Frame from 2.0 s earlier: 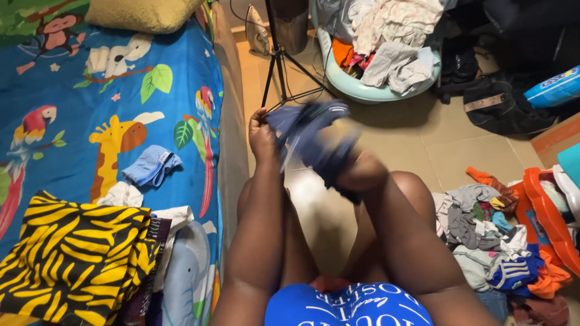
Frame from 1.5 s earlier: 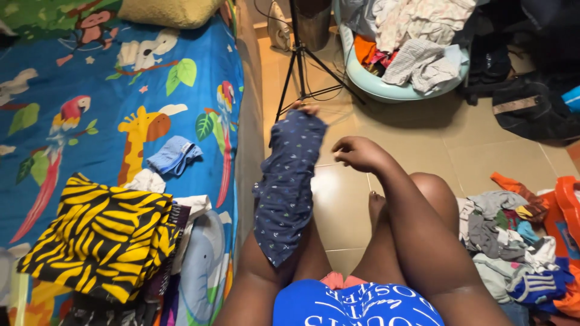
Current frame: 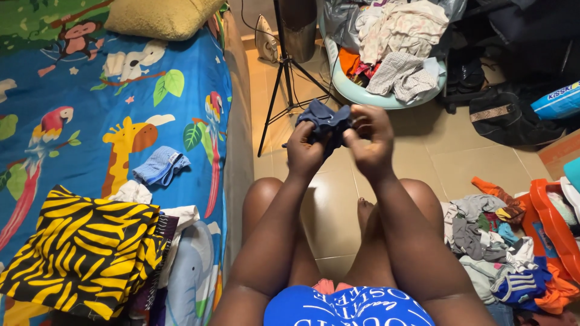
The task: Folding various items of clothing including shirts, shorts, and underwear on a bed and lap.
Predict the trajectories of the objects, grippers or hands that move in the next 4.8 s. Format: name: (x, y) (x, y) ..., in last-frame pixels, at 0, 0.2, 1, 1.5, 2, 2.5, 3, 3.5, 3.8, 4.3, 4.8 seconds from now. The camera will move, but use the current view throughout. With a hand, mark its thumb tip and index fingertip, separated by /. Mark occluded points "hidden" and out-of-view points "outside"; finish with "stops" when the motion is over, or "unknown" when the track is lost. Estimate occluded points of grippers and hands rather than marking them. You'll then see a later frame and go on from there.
navy patterned baby bodysuit: (324, 125) (326, 129) (330, 169) (343, 166) (331, 179) (332, 168) (338, 181) (333, 172) (341, 179) (340, 179) (333, 173)
left hand: (327, 132)/(321, 128) (323, 140)/(323, 126) (320, 140)/(326, 138) (335, 152)/(345, 134) (324, 153)/(321, 147) (323, 149)/(323, 143) (337, 148)/(334, 142) (338, 148)/(334, 141) (339, 148)/(336, 142) (340, 144)/(336, 137) (331, 142)/(326, 136)
right hand: (353, 127)/(358, 107) (347, 136)/(341, 121) (340, 139)/(341, 132) (370, 115)/(366, 113) (344, 166)/(344, 141) (358, 142)/(351, 135) (354, 147)/(349, 140) (352, 146)/(349, 142) (353, 148)/(352, 144) (358, 145)/(344, 135) (341, 150)/(339, 142)

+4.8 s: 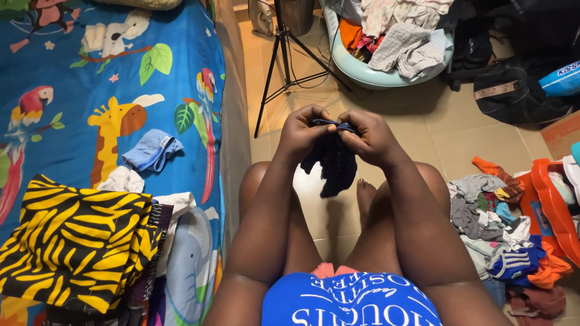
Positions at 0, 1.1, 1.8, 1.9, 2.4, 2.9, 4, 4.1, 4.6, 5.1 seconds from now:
navy patterned baby bodysuit: (334, 158) (334, 143) (336, 168) (334, 165) (331, 160) (334, 167) (334, 160) (340, 160) (355, 170) (343, 161)
left hand: (332, 126)/(327, 120) (319, 118)/(322, 113) (333, 120)/(331, 116) (335, 123)/(330, 117) (336, 131)/(333, 122) (336, 132)/(332, 124) (325, 129)/(323, 118) (329, 127)/(329, 120) (351, 154)/(347, 154) (339, 136)/(337, 143)
right hand: (343, 135)/(342, 126) (367, 114)/(363, 107) (346, 131)/(345, 125) (347, 129)/(346, 122) (351, 132)/(349, 128) (348, 133)/(351, 125) (361, 138)/(357, 126) (364, 136)/(360, 120) (359, 136)/(362, 126) (359, 121)/(362, 108)

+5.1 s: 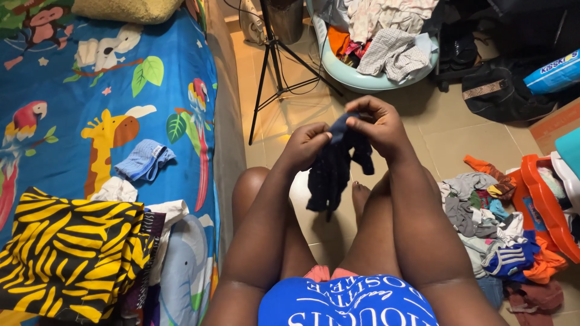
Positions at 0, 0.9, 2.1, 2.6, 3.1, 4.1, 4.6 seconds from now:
navy patterned baby bodysuit: (334, 163) (333, 145) (321, 155) (347, 140) (339, 141) (332, 140) (328, 154)
left hand: (329, 139)/(328, 145) (315, 119)/(314, 112) (319, 126)/(322, 126) (324, 151)/(327, 122) (306, 120)/(305, 117) (285, 121)/(283, 115) (297, 123)/(305, 114)
right hand: (349, 123)/(351, 111) (366, 94)/(360, 104) (325, 127)/(324, 117) (363, 105)/(359, 106) (373, 97)/(374, 98) (361, 115)/(370, 98) (354, 155)/(339, 119)

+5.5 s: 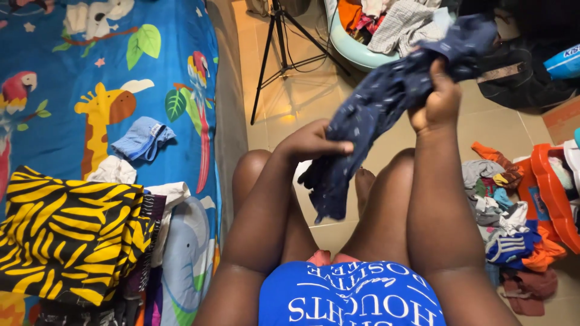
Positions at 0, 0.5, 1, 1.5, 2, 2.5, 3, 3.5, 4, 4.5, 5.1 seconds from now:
navy patterned baby bodysuit: (381, 107) (319, 108) (318, 105) (341, 134) (351, 143) (344, 142) (336, 143) (331, 137) (332, 137) (326, 167) (329, 155)
left hand: (349, 149)/(353, 145) (313, 100)/(312, 91) (312, 102)/(309, 90) (340, 120)/(331, 100) (337, 125)/(349, 112) (338, 126)/(341, 119) (321, 118)/(314, 105) (280, 103)/(276, 94) (289, 102)/(285, 95) (330, 129)/(332, 123) (327, 131)/(326, 126)
right hand: (444, 56)/(436, 44) (375, 95)/(332, 100) (367, 101)/(355, 74) (363, 94)/(359, 78) (365, 112)/(361, 90) (358, 109)/(356, 98) (371, 107)/(368, 97) (385, 110)/(387, 104) (377, 113)/(377, 103) (341, 124)/(337, 108) (340, 125)/(345, 105)

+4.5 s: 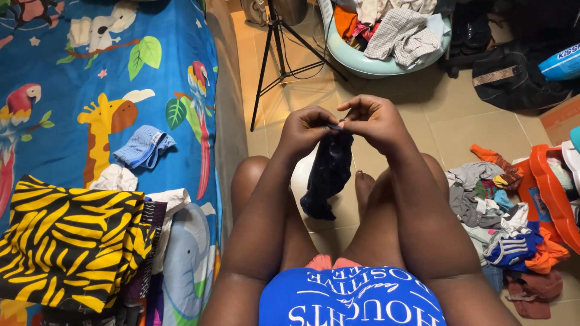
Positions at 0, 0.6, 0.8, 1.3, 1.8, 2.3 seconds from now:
navy patterned baby bodysuit: (329, 168) (332, 155) (327, 152) (323, 168) (338, 154) (334, 158)
left hand: (333, 130)/(334, 124) (330, 131)/(329, 127) (326, 129)/(327, 124) (329, 129)/(327, 127) (330, 122)/(320, 118) (330, 118)/(326, 115)
right hand: (344, 124)/(340, 109) (343, 125)/(348, 105) (339, 125)/(347, 112) (337, 129)/(348, 121) (343, 145)/(339, 125) (360, 128)/(347, 130)

